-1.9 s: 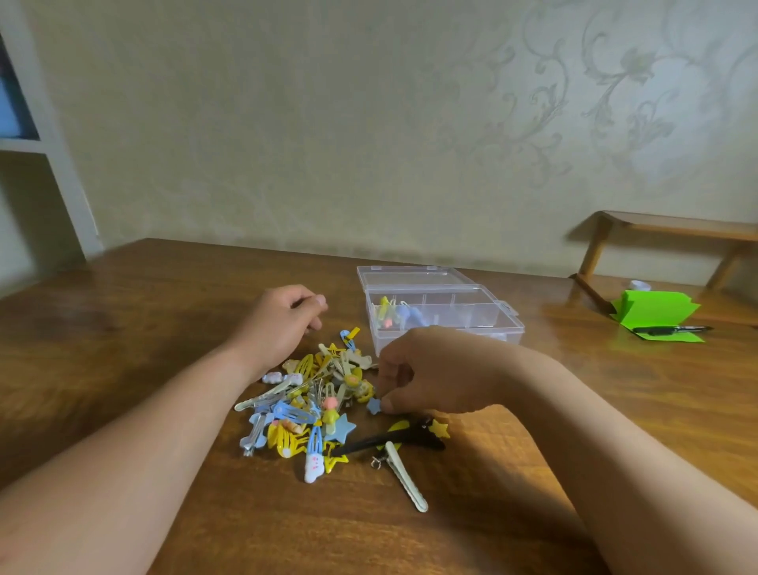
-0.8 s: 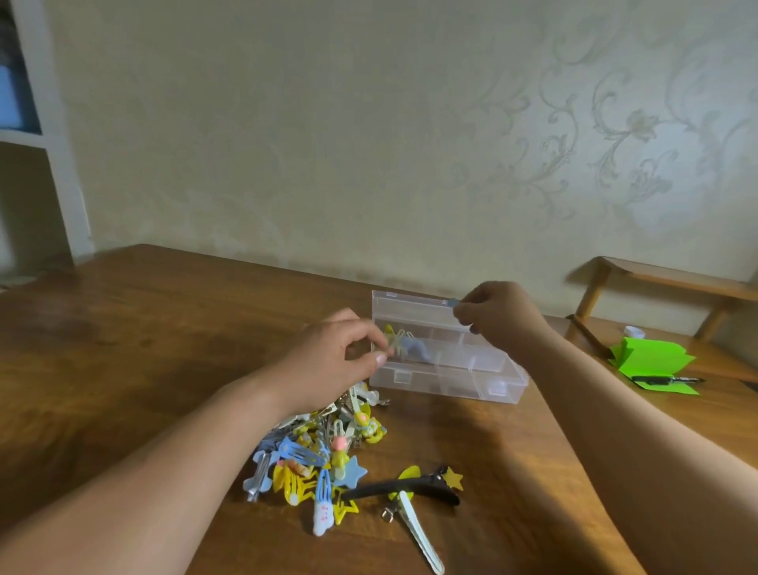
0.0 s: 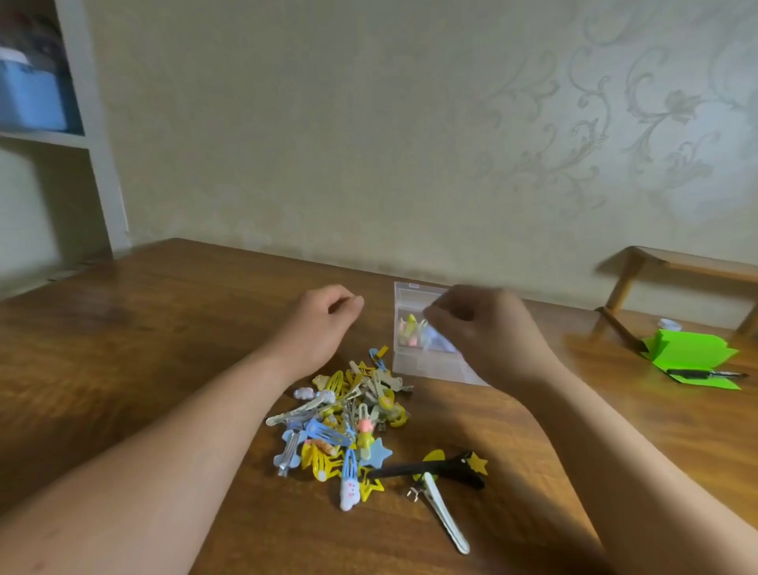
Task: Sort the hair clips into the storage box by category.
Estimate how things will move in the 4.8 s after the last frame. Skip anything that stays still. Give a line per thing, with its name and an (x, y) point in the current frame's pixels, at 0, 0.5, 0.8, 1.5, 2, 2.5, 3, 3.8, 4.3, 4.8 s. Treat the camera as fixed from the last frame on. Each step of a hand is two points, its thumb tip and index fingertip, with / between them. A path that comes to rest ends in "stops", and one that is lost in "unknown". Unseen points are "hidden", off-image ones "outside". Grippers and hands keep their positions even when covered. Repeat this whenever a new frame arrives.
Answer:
slim pale green hair clip: (386, 397) (390, 382) (447, 285) (467, 336) stops
small grey-green hair clip: hidden hidden hidden hidden hidden (374, 396) (459, 292) hidden hidden hidden
right hand: (431, 311)/(428, 323) (388, 379)/(375, 360) (469, 303)/(455, 295) (481, 330)/(489, 339) (418, 338)/(412, 348) (386, 387)/(377, 373) (459, 292)/(463, 303) (469, 292)/(462, 302) (378, 384)/(405, 402) (377, 390)/(401, 403)

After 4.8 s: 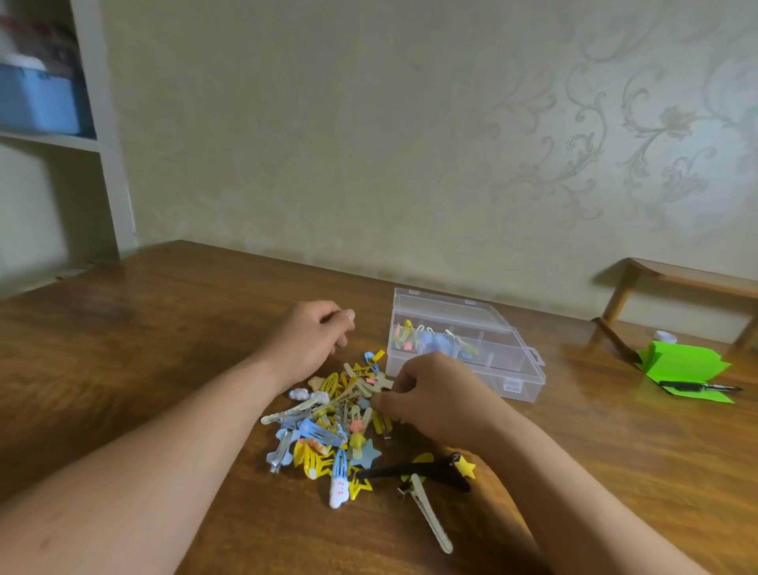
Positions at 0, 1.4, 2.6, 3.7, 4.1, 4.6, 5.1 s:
yellow snap hair clip: (378, 418) (450, 331) (451, 337) stops
wide yellow teardrop hair clip: (423, 460) (423, 460) (423, 460) (423, 460) (423, 460) (412, 466) (480, 312)
long black duckbill hair clip: (419, 469) (419, 469) (419, 469) (419, 469) (419, 469) (423, 485) (450, 453)
right hand: (370, 392)/(394, 406) (456, 333)/(460, 337) (392, 412)/(395, 405) (441, 317)/(428, 322) (421, 432)/(406, 429) (421, 463)/(412, 452) (486, 316)/(487, 318)

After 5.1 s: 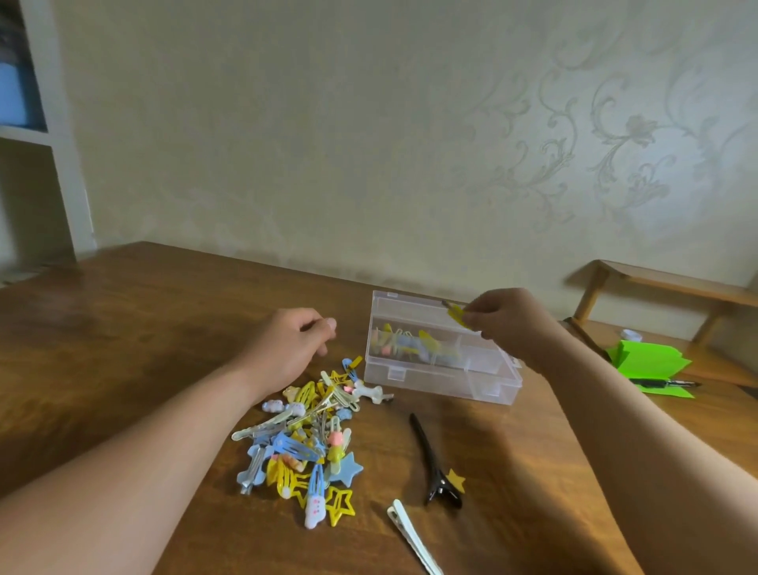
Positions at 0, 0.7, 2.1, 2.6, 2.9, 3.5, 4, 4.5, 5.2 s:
wide yellow teardrop hair clip: (458, 315) (439, 347) (439, 347) (439, 347) (439, 347) (439, 347) (439, 347) hidden hidden
long white alligator hair clip: (415, 538) (415, 538) (406, 397) (503, 337) hidden hidden hidden hidden hidden
solid yellow star hair clip: (455, 481) (455, 481) (455, 481) (455, 481) (455, 481) (455, 481) (455, 480) (465, 396) (418, 343)
right hand: (464, 319)/(465, 321) (458, 320)/(451, 325) (401, 370)/(412, 382) (508, 325)/(510, 318) (467, 330)/(469, 326) (478, 311)/(472, 315) (454, 464)/(445, 451) (457, 397)/(456, 398) (418, 317)/(415, 324)

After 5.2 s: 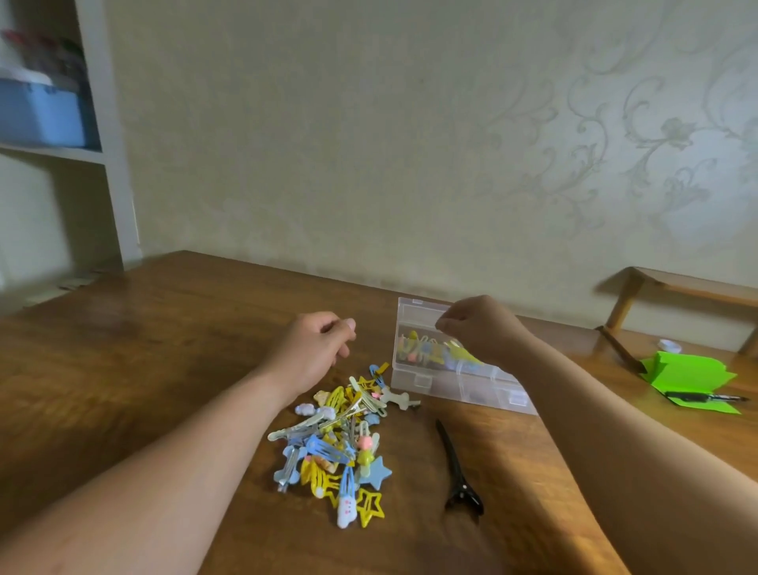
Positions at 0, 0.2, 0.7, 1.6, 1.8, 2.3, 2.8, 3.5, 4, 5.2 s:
white bone-shaped hair clip: (397, 398) (397, 398) (397, 398) (402, 400) (402, 403) (499, 315) (490, 358) hidden hidden hidden
small yellow and blue hair clip: (383, 369) (383, 369) (383, 369) (383, 369) (383, 369) (383, 369) (383, 369) (383, 369) (374, 371) (515, 364)
right hand: (444, 324)/(441, 331) (446, 332)/(437, 343) (410, 380)/(399, 379) (404, 391)/(394, 380) (397, 398)/(401, 386) (500, 313)/(501, 331) (494, 353)/(502, 358) (390, 334)/(383, 337) (371, 360)/(387, 366) (522, 346)/(513, 354)

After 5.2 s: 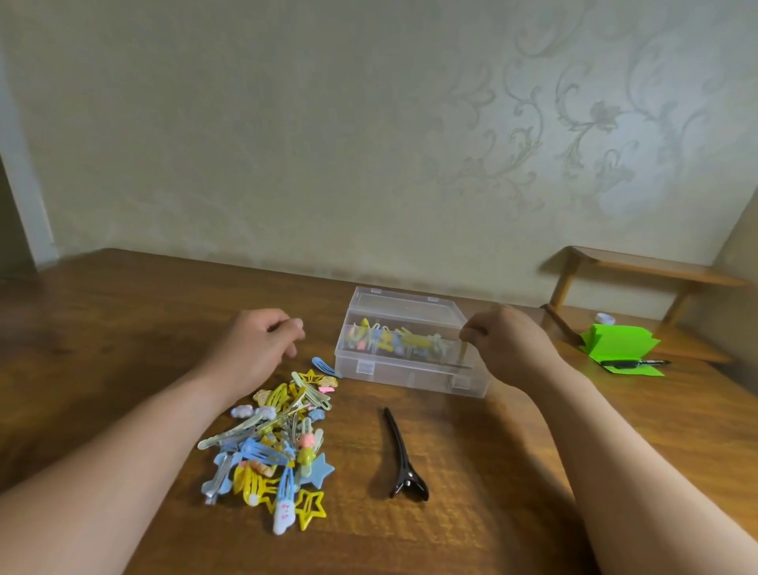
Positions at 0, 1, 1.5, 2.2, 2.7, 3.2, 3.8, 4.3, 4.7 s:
blue snap hair clip: (324, 366) (324, 366) (335, 370) (344, 307) (467, 330) (455, 349) hidden hidden hidden
left hand: (298, 320)/(306, 341) (297, 315)/(301, 340) (293, 312)/(301, 334) (294, 314)/(299, 339) (318, 325)/(335, 326) (318, 326)/(333, 330) (291, 305)/(304, 323) (297, 308)/(310, 326) (301, 313)/(312, 327)
right hand: (470, 328)/(462, 336) (329, 322)/(329, 325) (322, 343)/(328, 346) (342, 293)/(346, 294) (469, 314)/(467, 309) (455, 323)/(450, 333) (315, 355)/(298, 350) (300, 371)/(289, 377) (297, 378)/(306, 383)

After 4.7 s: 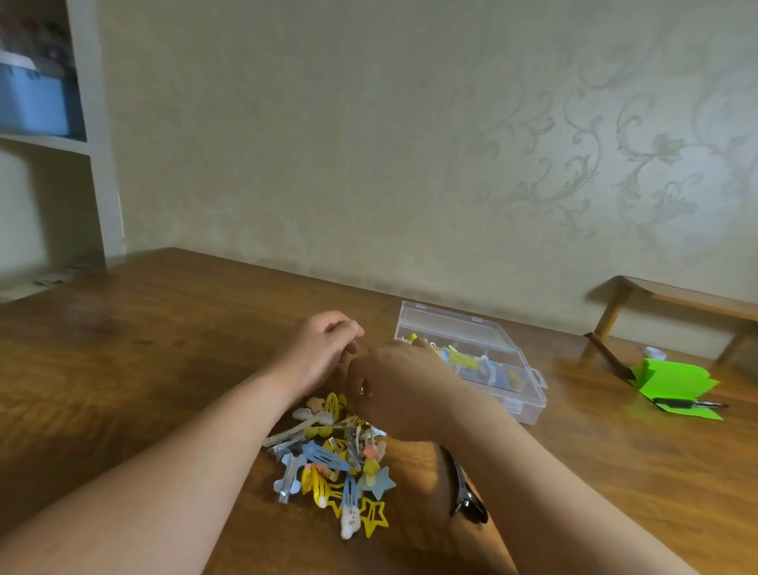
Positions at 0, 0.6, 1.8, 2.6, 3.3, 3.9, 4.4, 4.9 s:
small thin hair clip: (355, 403) (404, 338) hidden hidden hidden hidden hidden hidden
slim cream alligator hair clip: (377, 406) (377, 406) (377, 406) (377, 374) (515, 370) hidden hidden hidden
cream and pink decorated hair clip: (381, 396) (381, 396) (381, 396) (381, 396) (381, 396) (381, 396) (380, 393) (401, 398)
left hand: (358, 324)/(366, 338) (353, 326)/(364, 343) (351, 330)/(367, 340) (353, 332)/(369, 342) (376, 347)/(392, 349) (373, 346)/(395, 343) (372, 378)/(368, 376) (370, 356)/(373, 369)
right hand: (356, 388)/(362, 393) (406, 320)/(403, 321) (486, 331)/(480, 338) (406, 378)/(401, 378) (525, 354)/(521, 365) (468, 339)/(465, 349) (389, 385)/(385, 388) (405, 401)/(404, 401)

